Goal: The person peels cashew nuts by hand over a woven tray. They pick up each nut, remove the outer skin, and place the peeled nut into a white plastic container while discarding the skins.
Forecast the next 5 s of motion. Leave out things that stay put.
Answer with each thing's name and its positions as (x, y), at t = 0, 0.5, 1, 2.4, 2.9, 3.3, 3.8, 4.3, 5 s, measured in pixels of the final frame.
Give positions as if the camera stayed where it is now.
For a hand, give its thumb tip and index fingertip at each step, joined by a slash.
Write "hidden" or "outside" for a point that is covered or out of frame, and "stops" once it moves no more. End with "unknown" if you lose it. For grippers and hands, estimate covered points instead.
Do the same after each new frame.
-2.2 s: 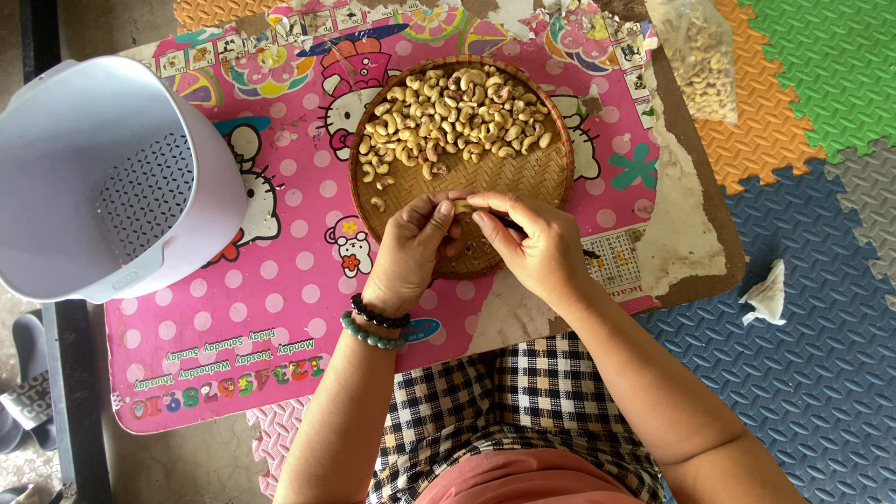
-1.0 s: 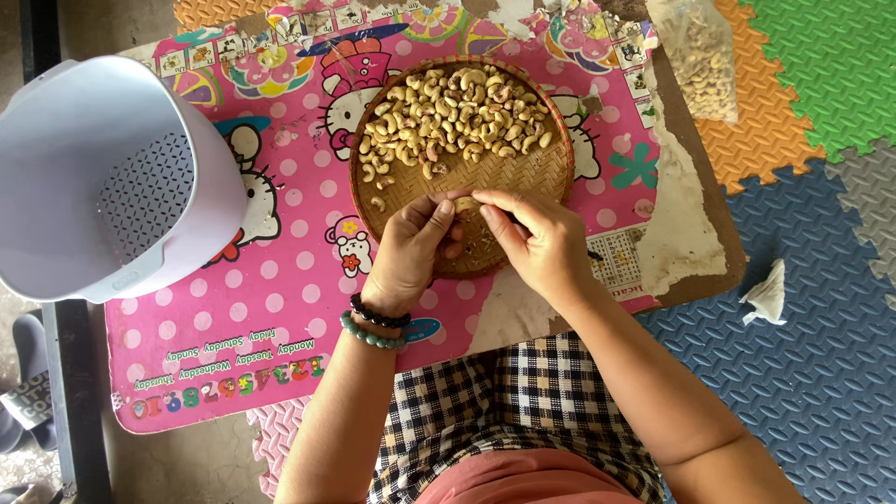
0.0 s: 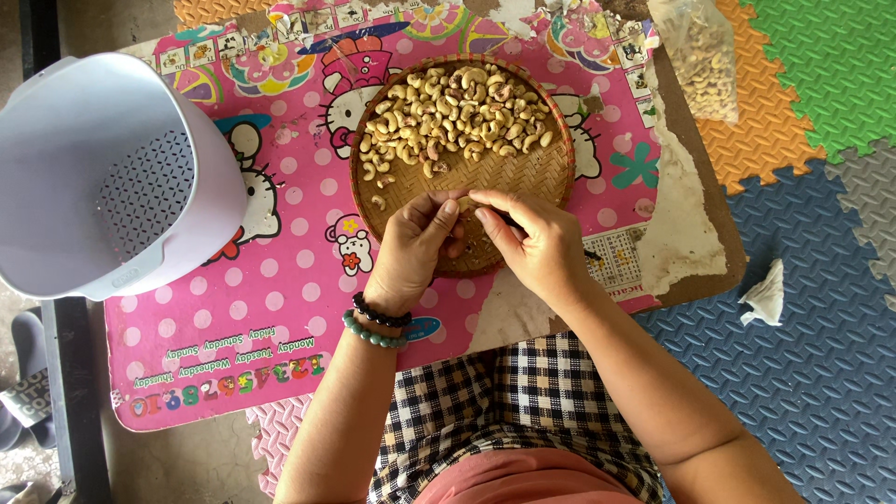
small black-handled peeling knife: (515, 225) (519, 226) (528, 220) (519, 233) (517, 233) (516, 231) (517, 222) (520, 215) (528, 212)
cashew nut: hidden hidden hidden (458, 192) (458, 192) (461, 197) (457, 197) (483, 201) (479, 205)
left hand: (454, 204)/(467, 197) (455, 205)/(467, 199) (137, 183)/(124, 166) (453, 199)/(454, 185) (454, 199)/(455, 188) (460, 202)/(461, 188) (457, 203)/(460, 183) (479, 216)/(473, 202) (456, 201)/(460, 169)
right hand: (479, 206)/(473, 187) (487, 201)/(474, 186) (500, 199)/(491, 187) (485, 207)/(470, 193) (484, 207)/(468, 194) (482, 204)/(469, 192) (484, 201)/(476, 173) (484, 202)/(489, 161) (488, 201)/(496, 162)

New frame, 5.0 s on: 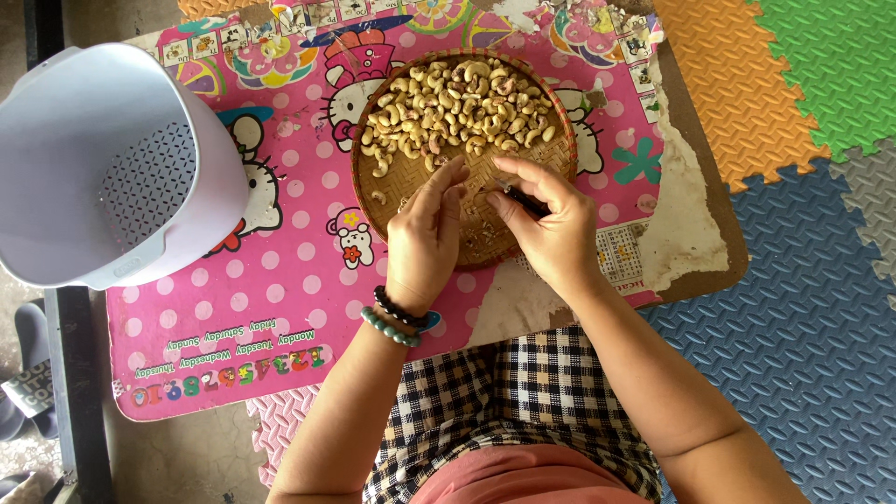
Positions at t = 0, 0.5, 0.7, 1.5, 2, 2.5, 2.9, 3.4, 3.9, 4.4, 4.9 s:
small black-handled peeling knife: (529, 203) (526, 207) (533, 202) (517, 220) (522, 216) (534, 216) (531, 221) (530, 221) (522, 211) (520, 201) (516, 214)
cashew nut: (480, 197) (476, 200) (477, 202) (460, 189) (464, 190) hidden hidden hidden hidden hidden hidden
cashew nut: (379, 196) (379, 196) (379, 196) (379, 196) (379, 196) (379, 196) (379, 196) (400, 186) (422, 176) (444, 166) (449, 177)
left hand: (456, 192)/(461, 160) (474, 207)/(470, 188) (471, 207)/(467, 172) (453, 196)/(462, 176) (465, 204)/(466, 194) (214, 137)/(208, 137) (346, 187)/(353, 182) (418, 180)/(425, 167) (438, 175)/(438, 158) (448, 173)/(446, 151) (451, 188)/(446, 161)
right hand: (489, 192)/(497, 152) (483, 205)/(495, 156) (492, 195)/(505, 143) (481, 200)/(467, 178) (487, 196)/(468, 170) (497, 191)/(485, 175) (493, 193)/(479, 176) (492, 195)/(480, 176) (494, 188)/(481, 170) (490, 174)/(477, 153) (480, 189)/(467, 174)

